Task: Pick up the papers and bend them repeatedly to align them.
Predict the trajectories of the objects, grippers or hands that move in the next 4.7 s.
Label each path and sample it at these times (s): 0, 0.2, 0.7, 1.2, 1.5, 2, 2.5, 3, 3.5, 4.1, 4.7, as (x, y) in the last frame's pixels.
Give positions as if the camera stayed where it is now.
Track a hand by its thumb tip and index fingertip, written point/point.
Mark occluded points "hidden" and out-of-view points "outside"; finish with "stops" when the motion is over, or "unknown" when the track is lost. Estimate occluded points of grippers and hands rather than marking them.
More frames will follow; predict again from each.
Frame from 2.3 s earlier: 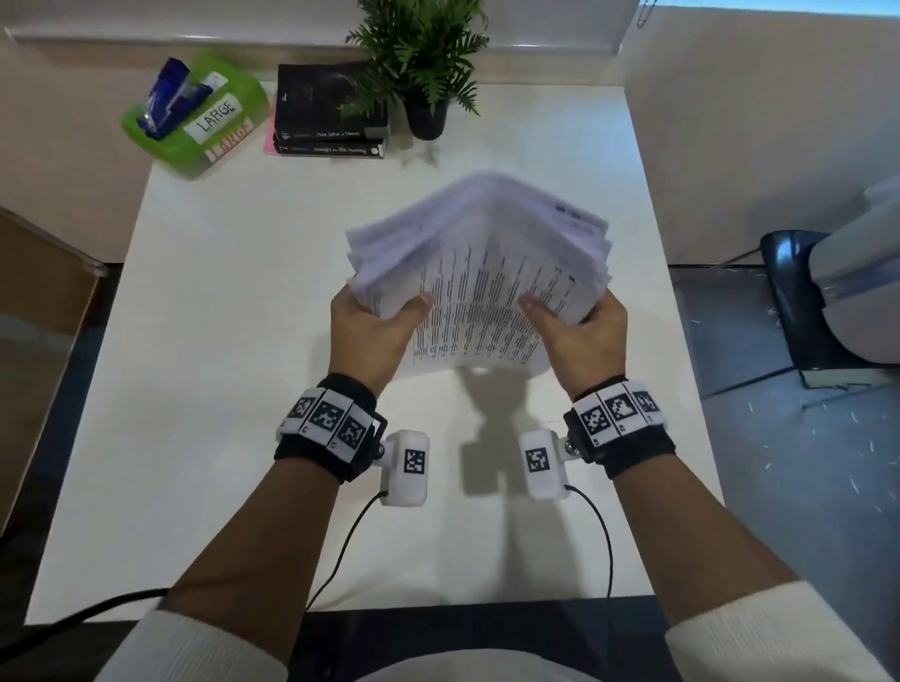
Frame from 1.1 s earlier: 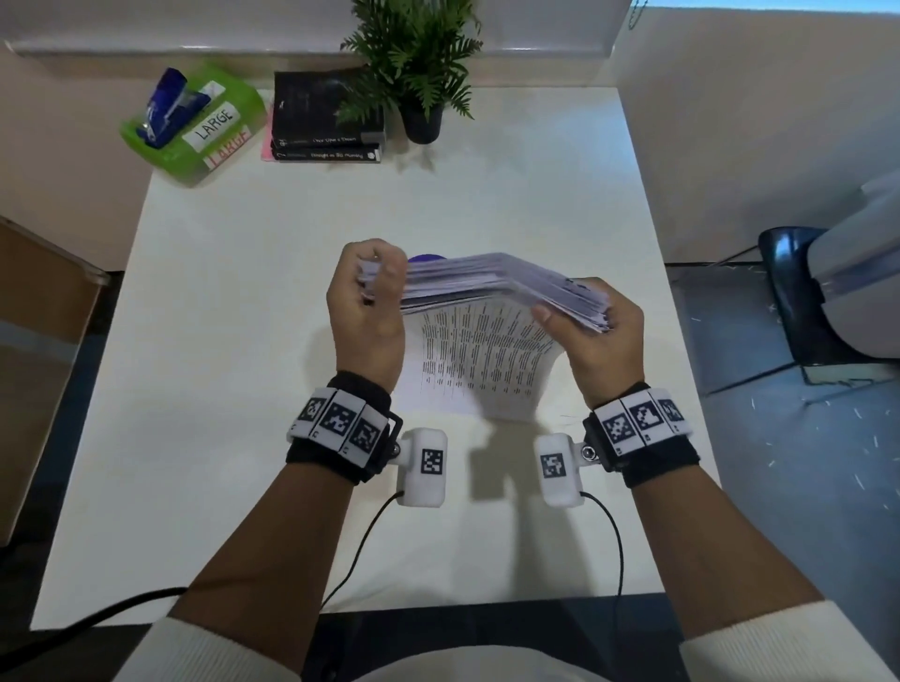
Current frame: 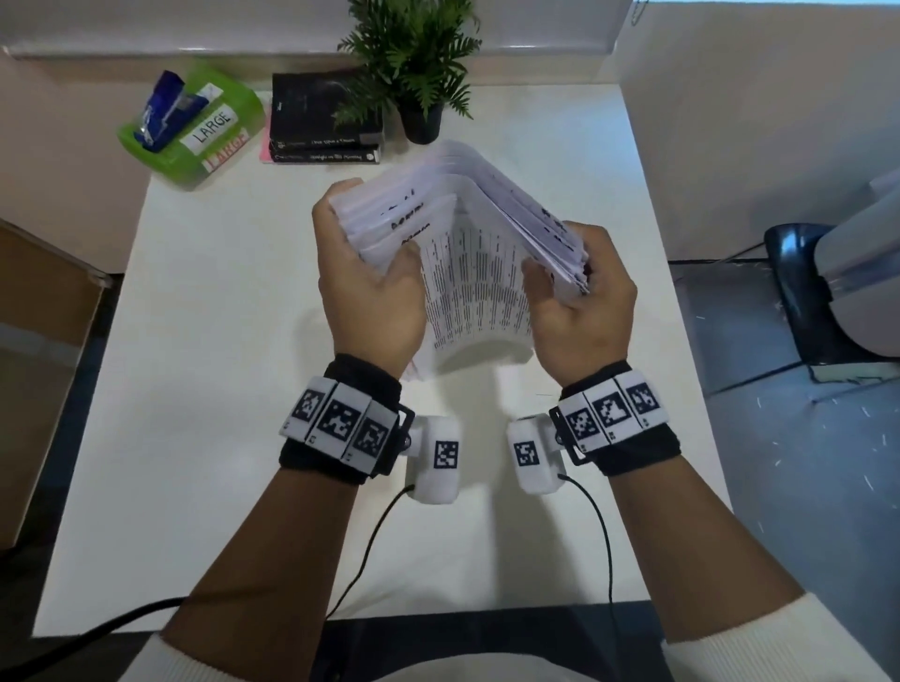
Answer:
stack of printed white papers: (467, 256) (473, 288) (467, 297) (470, 298) (470, 304) (471, 315) (463, 310) (485, 290) (481, 304) (470, 293) (483, 302)
left hand: (407, 248)/(359, 193) (412, 279)/(378, 246) (388, 245)/(385, 267) (370, 240)/(379, 264) (370, 237)/(377, 253) (375, 246)/(372, 262) (370, 206)/(362, 257) (431, 307)/(427, 289) (440, 307)/(412, 291) (433, 327)/(403, 317) (443, 343)/(412, 336)
right hand: (536, 263)/(546, 236) (525, 297)/(546, 270) (513, 304)/(532, 283) (558, 263)/(553, 288) (566, 259)/(559, 297) (576, 258)/(568, 306) (513, 309)/(540, 286) (529, 285)/(549, 256) (510, 327)/(527, 303) (520, 310)/(518, 337) (513, 338)/(515, 355)

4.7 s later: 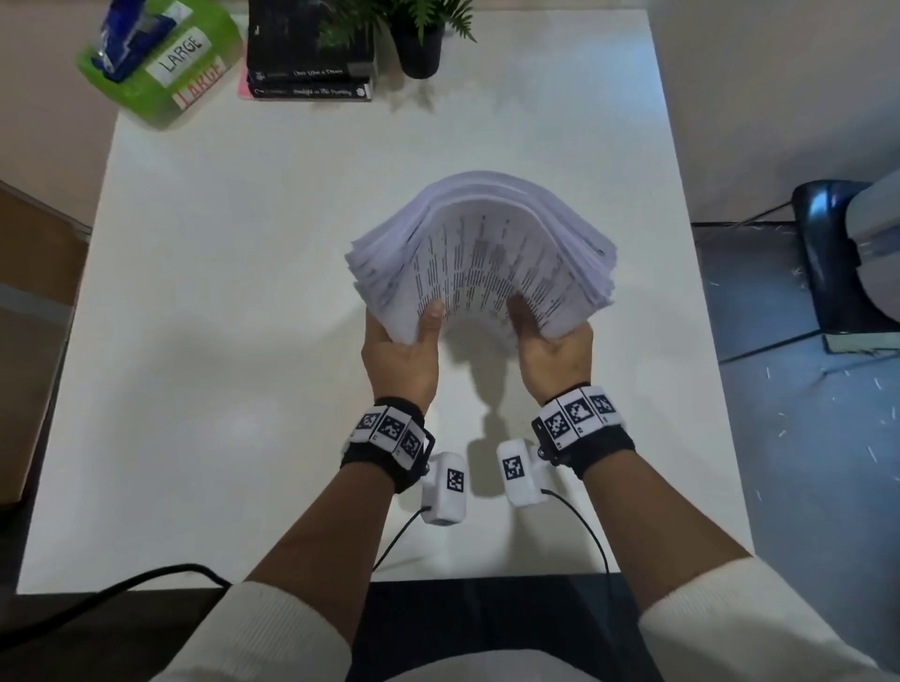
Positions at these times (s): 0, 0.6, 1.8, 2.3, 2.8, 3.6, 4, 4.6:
stack of printed white papers: (481, 253) (472, 294) (461, 323) (467, 324) (480, 301) (474, 264) (481, 243) (475, 289)
left hand: (436, 300)/(403, 292) (417, 297)/(410, 297) (437, 326)/(374, 335) (431, 326)/(383, 317) (438, 315)/(423, 279) (408, 309)/(381, 278) (385, 257)/(281, 143) (391, 242)/(393, 227)
right hand: (514, 295)/(516, 314) (518, 289)/(526, 291) (490, 326)/(543, 317) (500, 328)/(544, 316) (521, 286)/(555, 288) (497, 303)/(520, 282) (536, 286)/(546, 300) (577, 300)/(605, 269)

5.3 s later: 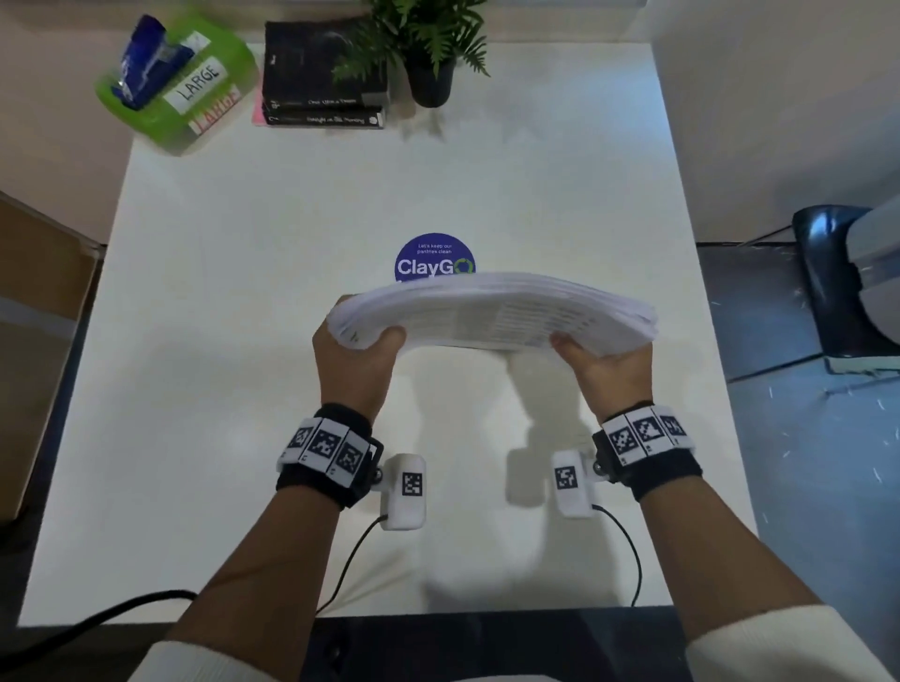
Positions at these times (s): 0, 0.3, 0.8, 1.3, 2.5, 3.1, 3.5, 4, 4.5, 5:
stack of printed white papers: (492, 312) (491, 319) (490, 334) (498, 318) (514, 262) (488, 291) (492, 317) (498, 312) (476, 296) (496, 318)
left hand: (398, 329)/(389, 306) (389, 332)/(386, 314) (397, 354)/(394, 322) (394, 318)/(375, 287) (435, 300)/(433, 285) (436, 329)/(418, 322) (440, 334)/(416, 325) (452, 334)/(426, 311) (437, 299)/(355, 264) (452, 289)/(463, 258)
right hand: (553, 333)/(576, 310) (559, 340)/(579, 318) (555, 353)/(574, 329) (566, 354)/(570, 330) (545, 284)/(550, 260) (519, 326)/(521, 325) (527, 349)/(548, 319) (520, 348)/(542, 314) (538, 318)/(541, 329) (542, 316)/(563, 316)

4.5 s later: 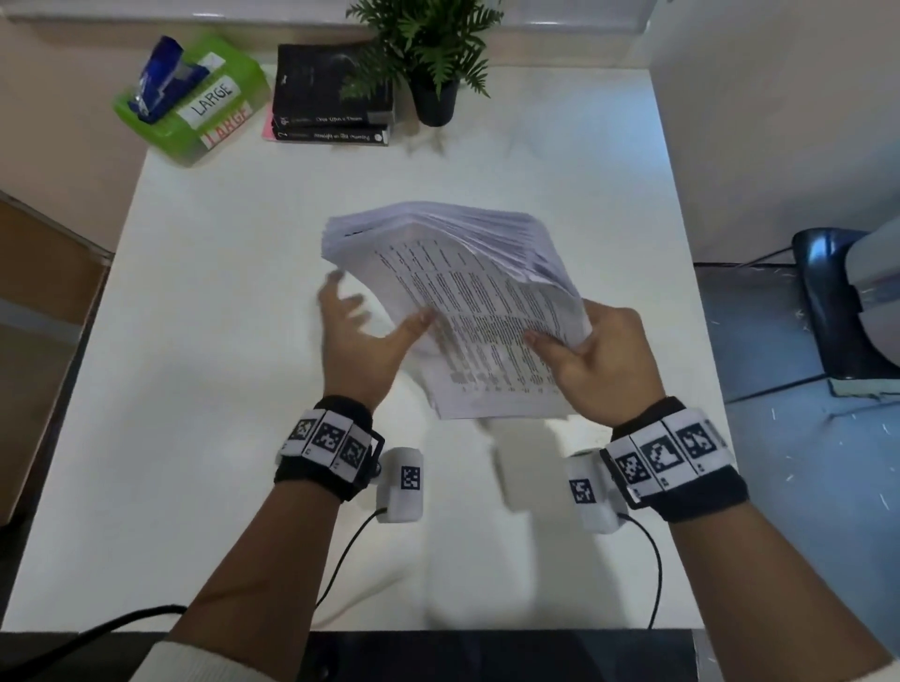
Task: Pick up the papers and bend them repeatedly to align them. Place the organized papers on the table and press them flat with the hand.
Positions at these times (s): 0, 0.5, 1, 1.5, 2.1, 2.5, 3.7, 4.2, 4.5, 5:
stack of printed white papers: (471, 307) (490, 328) (492, 310) (478, 331) (477, 355) (452, 352) (449, 359) stops
left hand: (433, 309)/(354, 273) (446, 298)/(458, 268) (393, 292)/(395, 275) (405, 350)/(391, 331) (424, 363)/(385, 351) (399, 366)/(376, 350) (395, 383)/(366, 362) (399, 303)/(386, 285) (426, 309)/(419, 274) (428, 319)/(420, 279)
right hand: (532, 329)/(534, 340) (535, 327)/(555, 326) (565, 323)/(579, 296) (534, 364)/(553, 337) (480, 388)/(481, 436) (509, 408)/(526, 408) (518, 404)/(536, 428) (493, 321)/(519, 303) (448, 306)/(483, 264) (447, 310)/(483, 271)

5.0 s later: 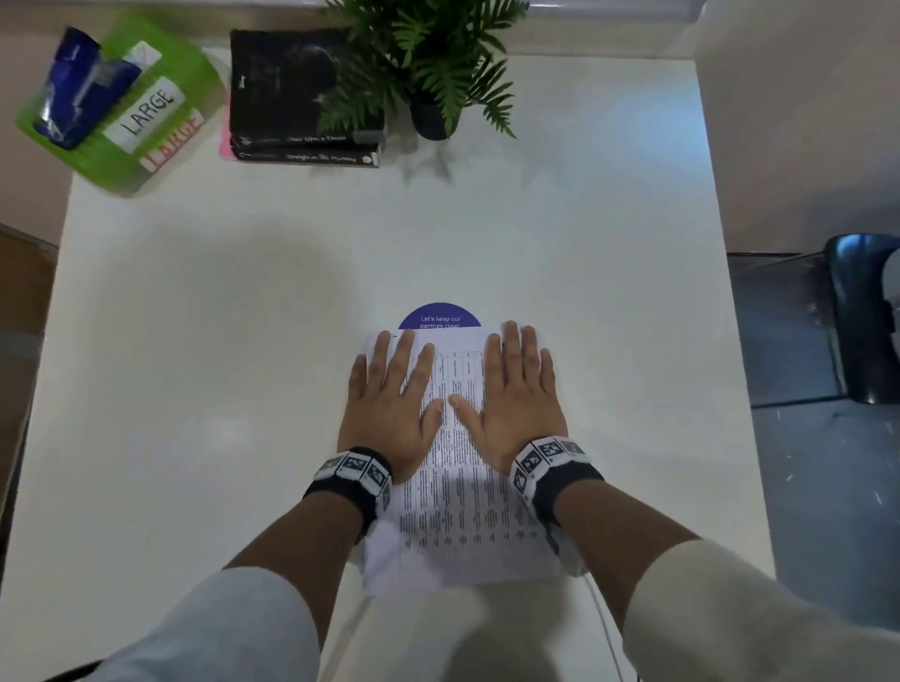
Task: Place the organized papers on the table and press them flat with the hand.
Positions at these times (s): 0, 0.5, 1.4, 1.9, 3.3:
left hand: (436, 400)/(423, 347) (439, 397)/(425, 345) (457, 484)/(440, 427) (455, 492)/(438, 434) (442, 592)/(452, 479)
right hand: (458, 392)/(498, 337) (456, 393)/(495, 337) (468, 478)/(502, 418) (466, 479)/(499, 420) (485, 589)/(462, 475)

